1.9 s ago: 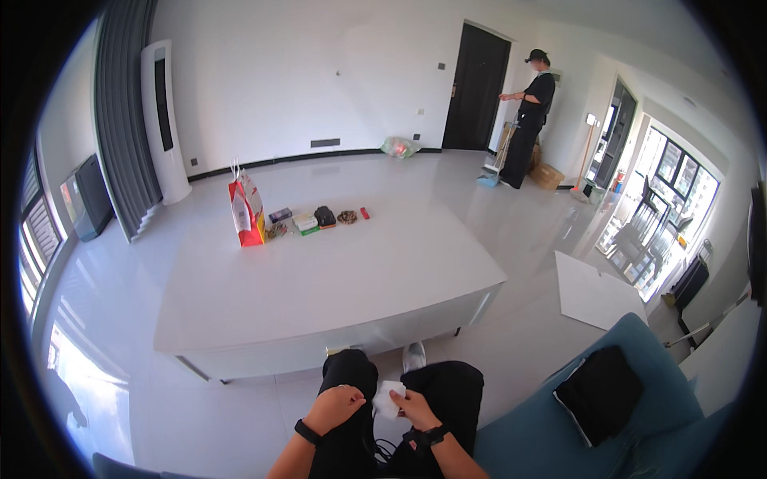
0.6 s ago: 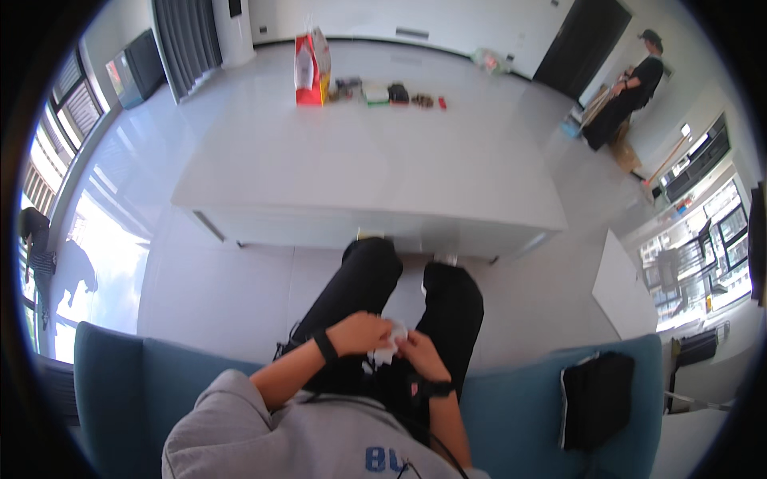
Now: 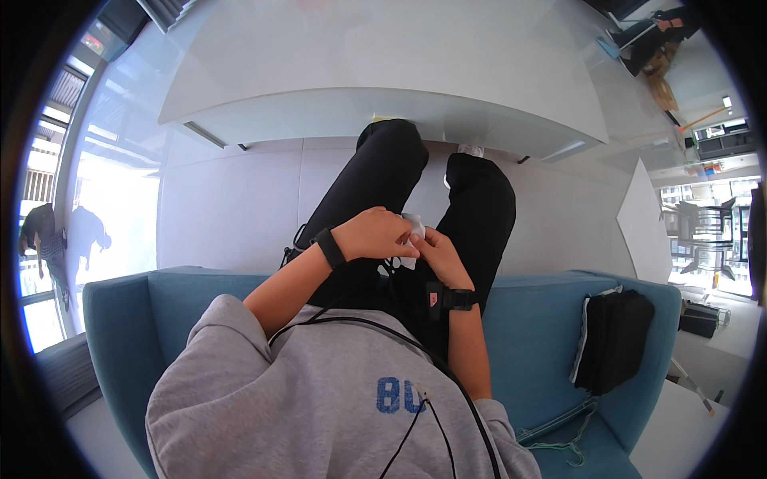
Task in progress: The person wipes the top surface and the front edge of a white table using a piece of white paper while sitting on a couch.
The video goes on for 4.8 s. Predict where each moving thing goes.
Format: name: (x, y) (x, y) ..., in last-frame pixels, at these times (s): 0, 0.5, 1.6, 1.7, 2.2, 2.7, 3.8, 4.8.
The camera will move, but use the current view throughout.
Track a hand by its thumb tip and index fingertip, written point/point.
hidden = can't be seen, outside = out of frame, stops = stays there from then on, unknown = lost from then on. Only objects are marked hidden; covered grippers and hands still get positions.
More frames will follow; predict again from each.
white paper tissue: (412, 230) (414, 229) (397, 206) (391, 206) (388, 202) (376, 197) (420, 208) (459, 163)
left hand: (415, 254)/(396, 244) (405, 242)/(394, 238) (355, 186)/(354, 190) (359, 188)/(344, 193) (364, 189)/(357, 178) (350, 190)/(340, 179) (397, 210)/(399, 205) (368, 135)/(385, 88)
right hand: (413, 233)/(404, 237) (414, 236)/(406, 235) (432, 226)/(420, 215) (425, 230)/(416, 218) (421, 226)/(422, 212) (412, 199)/(419, 184) (454, 205)/(461, 202) (476, 173)/(470, 168)

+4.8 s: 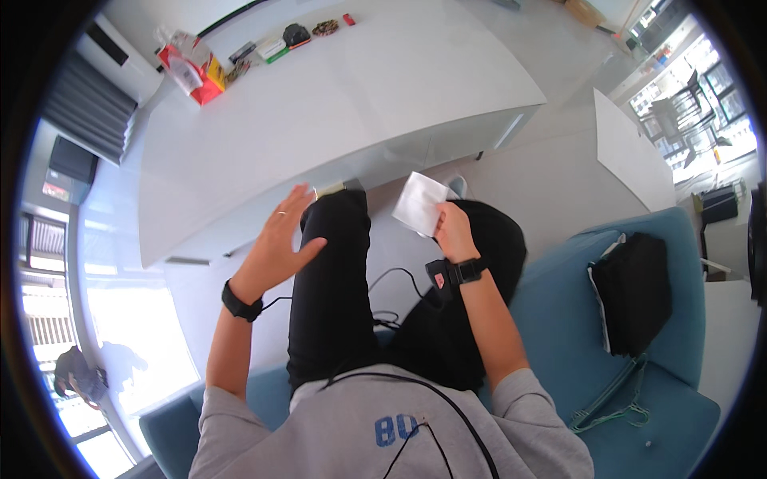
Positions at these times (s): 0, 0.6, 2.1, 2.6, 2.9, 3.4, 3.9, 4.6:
white paper tissue: (421, 204) (473, 180) (426, 183) (412, 193) (403, 200) (388, 211) (403, 187) (299, 206)
left hand: (311, 242)/(303, 193) (275, 220)/(270, 161) (296, 203)/(284, 150) unknown
right hand: (441, 205)/(434, 202) (483, 179)/(480, 177) (447, 176)/(430, 170) (422, 186)/(397, 182) (402, 189)/(376, 188) (407, 201)/(389, 203) (430, 182)/(406, 179) (364, 207)/(364, 194)

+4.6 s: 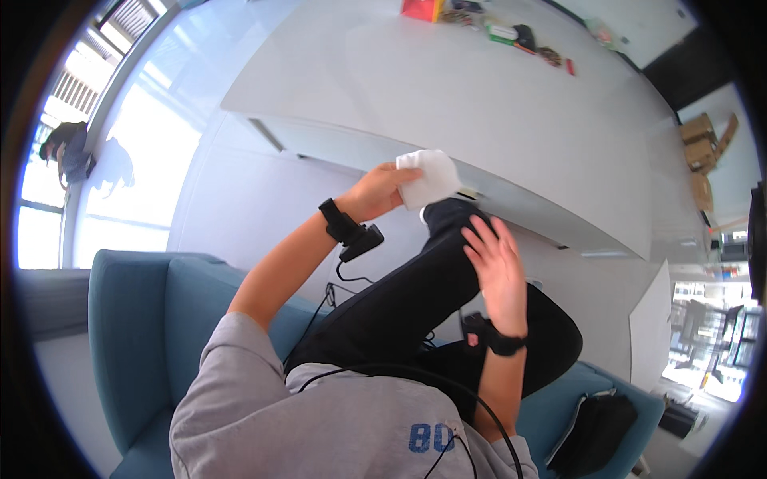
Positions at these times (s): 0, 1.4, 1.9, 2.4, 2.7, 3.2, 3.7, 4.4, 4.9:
white paper tissue: (429, 177) (365, 174) (335, 174) (315, 170) (306, 168) (290, 171) (297, 159) (310, 165) (323, 169)
left hand: (413, 171)/(420, 169) (357, 178)/(365, 167) (327, 169)/(334, 160) (307, 166)/(310, 161) (298, 168)/(298, 163) (282, 168)/(283, 165) (297, 162)/(296, 157) (305, 166)/(301, 159) (317, 172)/(316, 162)
right hand: (518, 252)/(510, 230) (458, 288)/(488, 247) (466, 257)/(483, 236) (467, 265)/(487, 239) (450, 246)/(457, 227) (446, 247)/(468, 220) (456, 268)/(469, 239) (447, 267)/(472, 240) (441, 267)/(459, 239)

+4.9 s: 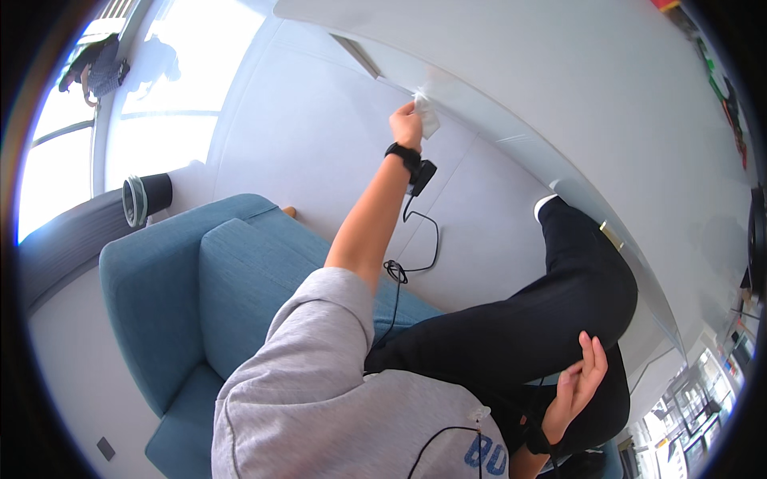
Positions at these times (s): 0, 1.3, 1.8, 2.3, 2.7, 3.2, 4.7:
white paper tissue: (425, 116) (549, 325) (547, 396) (532, 388) (548, 399) (598, 354) (583, 324)
left hand: (416, 119)/(416, 104) (524, 337)/(544, 324) (545, 401)/(547, 396) (538, 385)/(542, 378) (546, 395)/(571, 396) (580, 355)/(600, 350) (589, 323)/(599, 323)
right hand: (566, 367)/(593, 333) (571, 439)/(596, 442) (552, 395)/(558, 393) (535, 393)/(542, 390) (559, 397)/(564, 393) (591, 364)/(592, 362) (564, 332)/(566, 330)

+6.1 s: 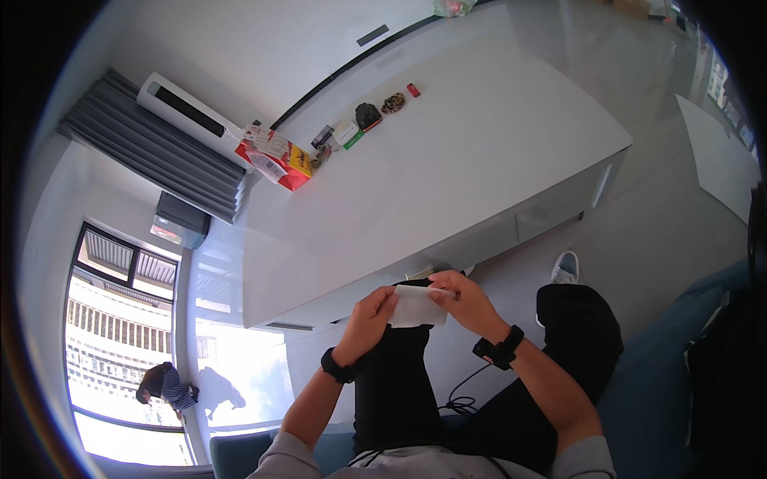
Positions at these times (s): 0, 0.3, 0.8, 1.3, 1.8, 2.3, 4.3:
right hand: (433, 291)/(434, 283) (434, 289)/(437, 284) (435, 295)/(436, 288) (433, 293)/(436, 291) (429, 300)/(433, 284) (427, 299)/(426, 298) (426, 344)/(433, 338)

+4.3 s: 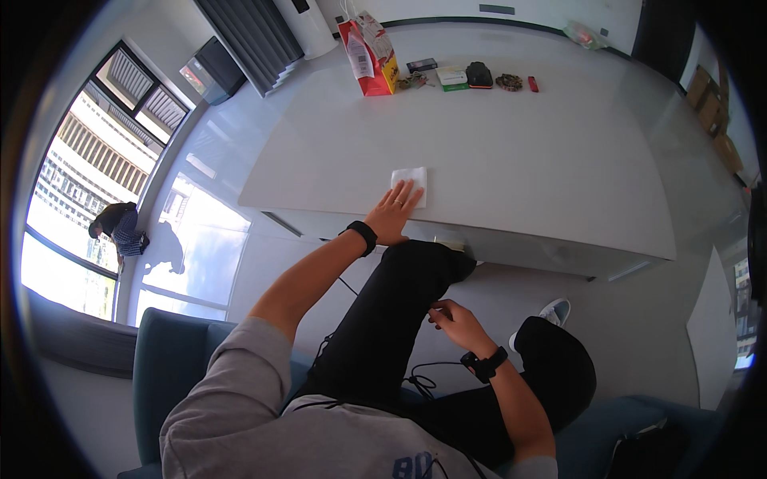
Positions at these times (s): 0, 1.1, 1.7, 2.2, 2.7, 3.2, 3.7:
white paper tissue: hidden (429, 182) (419, 181) (593, 220) (510, 203) (432, 180) (489, 154)
right hand: (430, 313)/(433, 309) (457, 264)/(466, 241) (419, 226)/(434, 196) (565, 231)/(588, 226) (474, 229)/(506, 213) (401, 202)/(428, 193) (471, 165)/(494, 159)

